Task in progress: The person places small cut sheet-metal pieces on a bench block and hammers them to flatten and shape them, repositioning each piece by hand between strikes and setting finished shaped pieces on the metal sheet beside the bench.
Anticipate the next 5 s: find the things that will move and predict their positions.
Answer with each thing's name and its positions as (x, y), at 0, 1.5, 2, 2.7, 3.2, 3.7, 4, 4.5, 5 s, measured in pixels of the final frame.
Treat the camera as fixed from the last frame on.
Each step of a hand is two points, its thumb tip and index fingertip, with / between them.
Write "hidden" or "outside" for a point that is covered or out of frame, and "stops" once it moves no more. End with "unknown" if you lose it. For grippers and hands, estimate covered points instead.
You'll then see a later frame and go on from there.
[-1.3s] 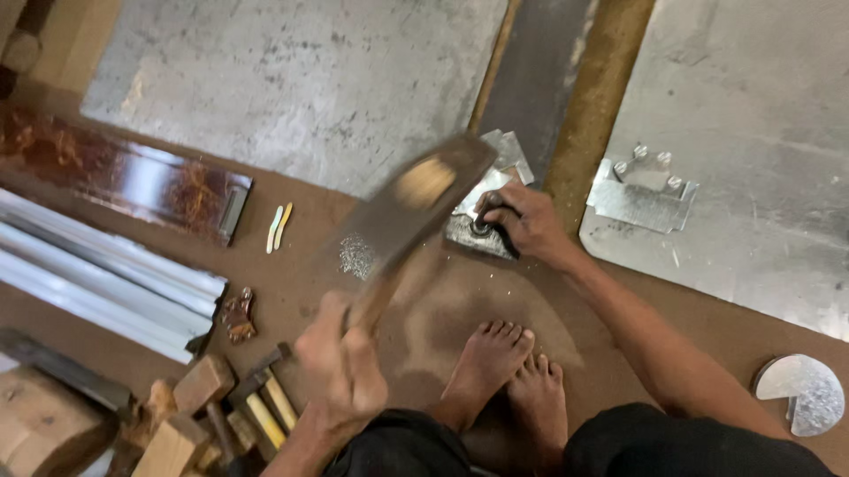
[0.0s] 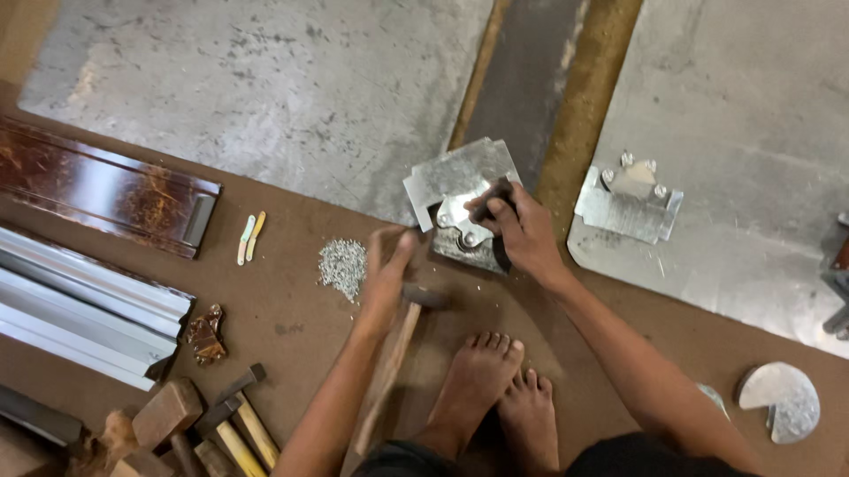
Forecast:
wooden-handled hammer: (397, 355) (397, 355) (397, 355) (397, 355) (393, 345) (390, 291) (179, 412) (155, 419) (418, 275)
thick cylindrical steel punch: (488, 199) (506, 258) (559, 228) (465, 207) (454, 211) (446, 230) (444, 216) (448, 216) (472, 172)
sheet-metal plate with lobed tab: (462, 183) (487, 187) (477, 188) (469, 182) (467, 179) (462, 178) (460, 175) (464, 173) (457, 166)
left hand: (397, 248)/(397, 241) (458, 216)/(459, 215) (438, 212)/(442, 212) (432, 218)/(435, 218) (404, 372)/(375, 349) (347, 324)/(359, 299) (300, 356)/(294, 324) (298, 334)/(286, 307) (386, 325)/(371, 309)
right hand: (486, 199)/(477, 205) (483, 245)/(496, 236) (517, 214)/(518, 218) (468, 204)/(462, 197) (452, 221)/(450, 206) (450, 234)/(440, 223) (451, 227)/(443, 217) (451, 225)/(440, 216) (477, 165)/(465, 162)

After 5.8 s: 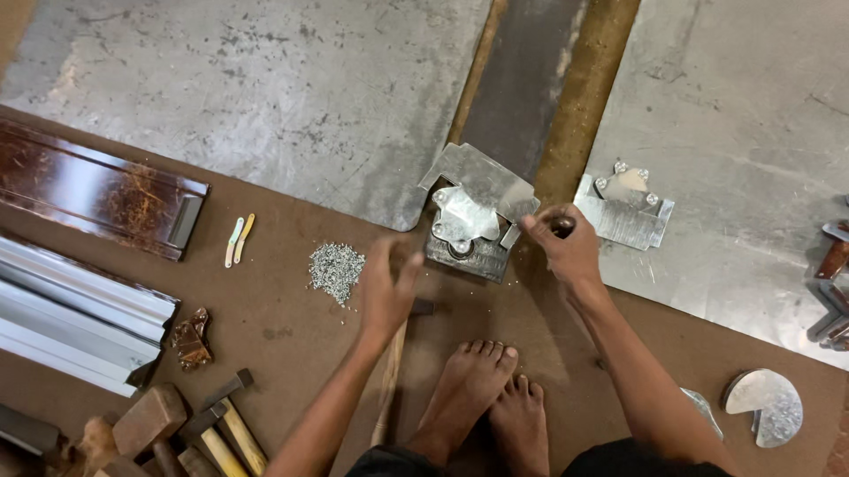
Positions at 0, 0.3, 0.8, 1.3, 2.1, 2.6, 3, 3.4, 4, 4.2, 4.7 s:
wooden-handled hammer: (394, 364) (394, 364) (394, 364) (394, 364) (394, 364) (394, 364) (394, 364) (394, 364) (396, 362) (324, 366) (98, 461)
thick cylindrical steel punch: (561, 225) (545, 224) (538, 267) (554, 267) (526, 272) (549, 278) (503, 222) (471, 227) (457, 226) stops
sheet-metal plate with lobed tab: (478, 195) (478, 200) (494, 204) (471, 202) (478, 214) (474, 219) (472, 213) (472, 203) (476, 199) (474, 197) (477, 192)
left hand: (415, 261)/(401, 246) (445, 225)/(433, 224) (433, 254)/(438, 218) (430, 224)/(420, 195) (442, 227)/(430, 193) (437, 230)/(425, 199) (439, 230)/(425, 200) (438, 229)/(425, 199) (383, 389)/(363, 361) (319, 386)/(296, 367) (326, 339)/(321, 333)
right hand: (526, 220)/(541, 226) (512, 216)/(535, 231) (520, 245)/(506, 262) (512, 257)/(533, 234) (498, 269)/(522, 227) (519, 266)/(537, 239) (510, 225)/(494, 209) (467, 233)/(459, 225) (460, 238)/(455, 227) (458, 241)/(450, 229) (467, 234)/(456, 224)

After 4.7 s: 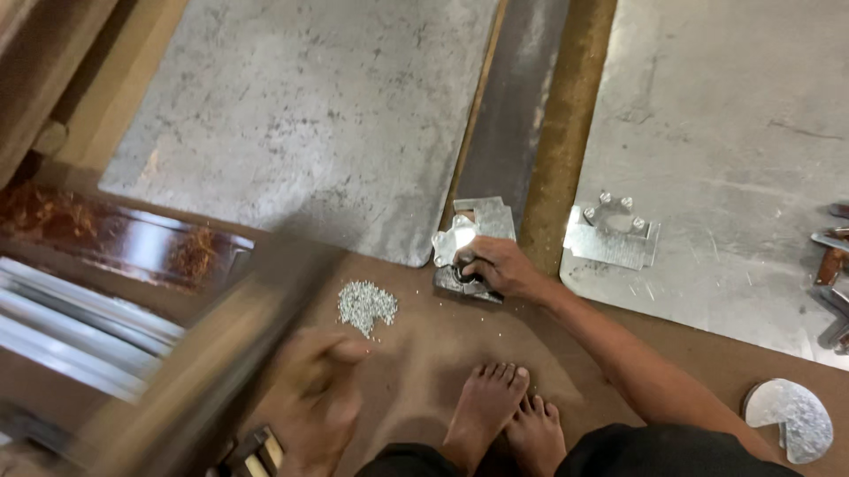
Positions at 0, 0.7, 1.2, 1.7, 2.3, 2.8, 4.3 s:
wooden-handled hammer: (219, 364) (401, 305) (438, 319) (411, 370) (422, 365) (422, 365) (422, 181)
thick cylindrical steel punch: (466, 262) (465, 268) (476, 231) (516, 297) (541, 363) stops
tapered pointed steel punch: (623, 364) (623, 364) (623, 364) (623, 364) (631, 373) (637, 379) (473, 160)
sheet-metal plate with lobed tab: (478, 228) (478, 229) (471, 238) (481, 247) (487, 230) (496, 163) (504, 159)
left hand: (350, 350)/(346, 345) (402, 352)/(394, 343) (408, 359)/(405, 342) (407, 390)/(392, 364) (446, 240)/(441, 230) (497, 219)/(500, 205) (410, 232)/(401, 225)
right hand: (471, 265)/(461, 257) (469, 264)/(464, 259) (480, 223)/(467, 224) (514, 310)/(508, 307) (654, 415)/(651, 377) (662, 386)/(641, 369) (475, 163)/(472, 158)

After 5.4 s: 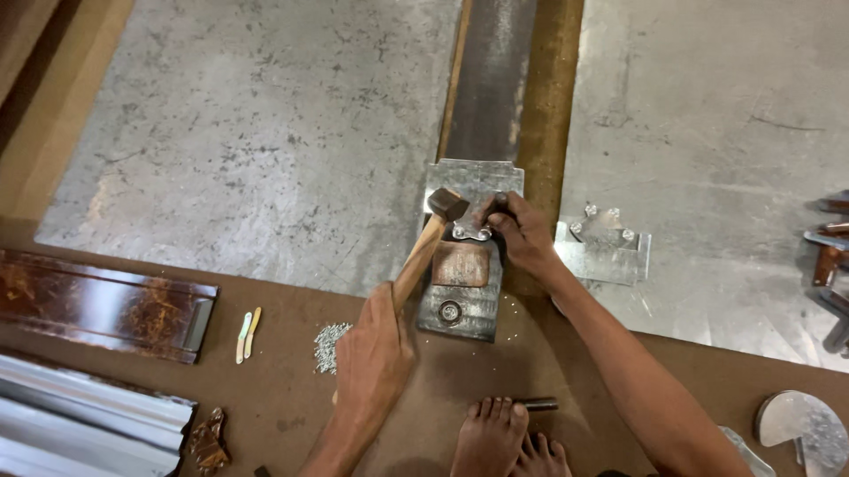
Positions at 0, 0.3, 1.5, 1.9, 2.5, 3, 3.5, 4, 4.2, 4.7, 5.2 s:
wooden-handled hammer: (419, 258) (413, 243) (475, 227) (388, 414) (407, 414) (409, 410) (409, 401) (409, 401) (411, 423) (389, 410) (389, 410)
tapered pointed steel punch: (496, 205) (488, 216) (506, 208) (543, 295) (549, 345) (549, 345) (549, 345) (549, 345) (549, 345) hidden hidden
sheet-metal plate with lobed tab: (475, 192) (475, 192) (475, 192) (475, 192) (480, 190) (609, 260) stops
stack of notched round metal discs: (801, 429) (801, 429) (801, 429) (801, 429) (801, 429) (801, 429) (798, 424) (784, 418) (788, 417) (476, 284) (472, 291)
left hand: (401, 312)/(387, 287) (402, 307)/(374, 272) (435, 267)/(431, 252) (523, 408)/(517, 394) (530, 422)/(522, 395) (528, 423)/(515, 401) (511, 424)/(506, 394) (520, 416)/(516, 390) (486, 421)/(486, 399) (432, 296)/(443, 268) (427, 303)/(435, 278)
right hand: (490, 214)/(485, 214) (486, 222)/(485, 220) (516, 204)/(500, 192) (549, 292)/(554, 287) (520, 189)/(517, 178) (643, 281)/(639, 263) (786, 433)/(848, 423) (780, 424)/(840, 422) (786, 423)/(848, 429) (490, 286)/(499, 273) (512, 295)/(507, 266)

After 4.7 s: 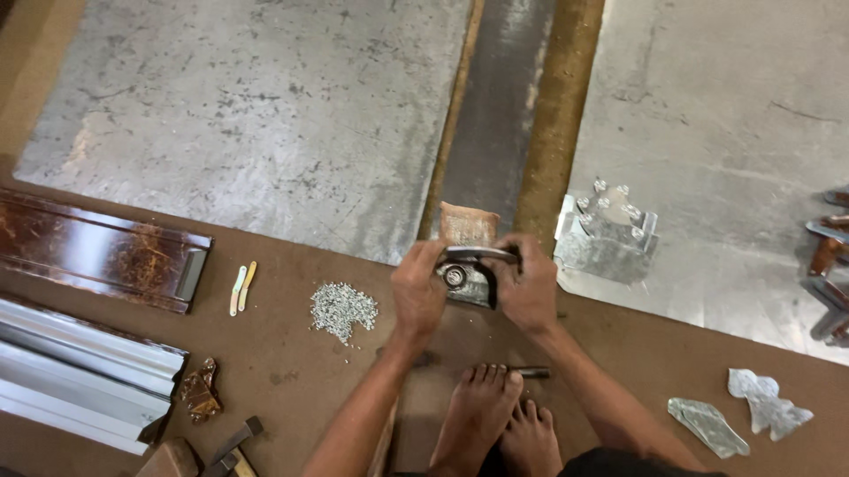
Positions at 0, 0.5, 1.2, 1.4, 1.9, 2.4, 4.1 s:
wooden-handled hammer: (386, 431) (386, 431) (386, 431) (386, 431) (386, 431) (386, 431) (397, 397)
thick cylindrical steel punch: (529, 372) (529, 372) (529, 372) (529, 372) (529, 372) (529, 372) (457, 262)
stack of notched round metal discs: (478, 254) (473, 260) (497, 220) (492, 219) (466, 228) (445, 240) (438, 235)
left hand: (433, 263)/(447, 235) (428, 269)/(439, 244) (459, 287)/(454, 264) (467, 289)/(462, 263) (438, 287)/(444, 263) (421, 239)/(426, 249) (503, 392)/(504, 375)
right hand: (492, 257)/(502, 245) (514, 268)/(512, 238) (522, 251)/(527, 221) (517, 256)/(521, 227) (499, 260)/(500, 231) (516, 331)/(524, 316) (458, 269)/(452, 256)

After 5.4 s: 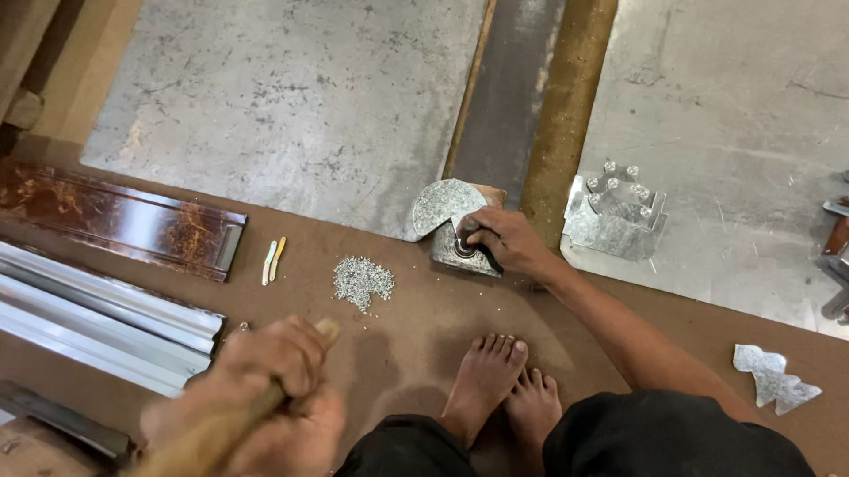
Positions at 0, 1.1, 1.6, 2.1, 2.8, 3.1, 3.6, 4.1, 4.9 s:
wooden-handled hammer: (225, 424) (432, 283) (399, 356) stops
thick cylindrical steel punch: (468, 229) (492, 198) (493, 202) (559, 212) (551, 235) (525, 247) (516, 247) (539, 227) (491, 223)
stack of notched round metal discs: (448, 208) (448, 208) (449, 208) (502, 208) (512, 213) (482, 233) (478, 233) (481, 209) (474, 218)
left hand: (333, 358)/(334, 362) (420, 325)/(400, 328) (400, 311)/(391, 296) (471, 206)/(466, 192) (472, 233)/(478, 227) (433, 233)/(444, 219) (432, 233)/(447, 218) (439, 218)/(443, 210) (438, 222)/(444, 218)
right hand: (477, 233)/(464, 226) (501, 192)/(489, 192) (500, 199)/(491, 200) (530, 217)/(538, 204) (515, 227)/(516, 237) (511, 236)/(504, 223) (505, 235)/(501, 224) (503, 226)/(519, 212) (494, 223)/(487, 212)

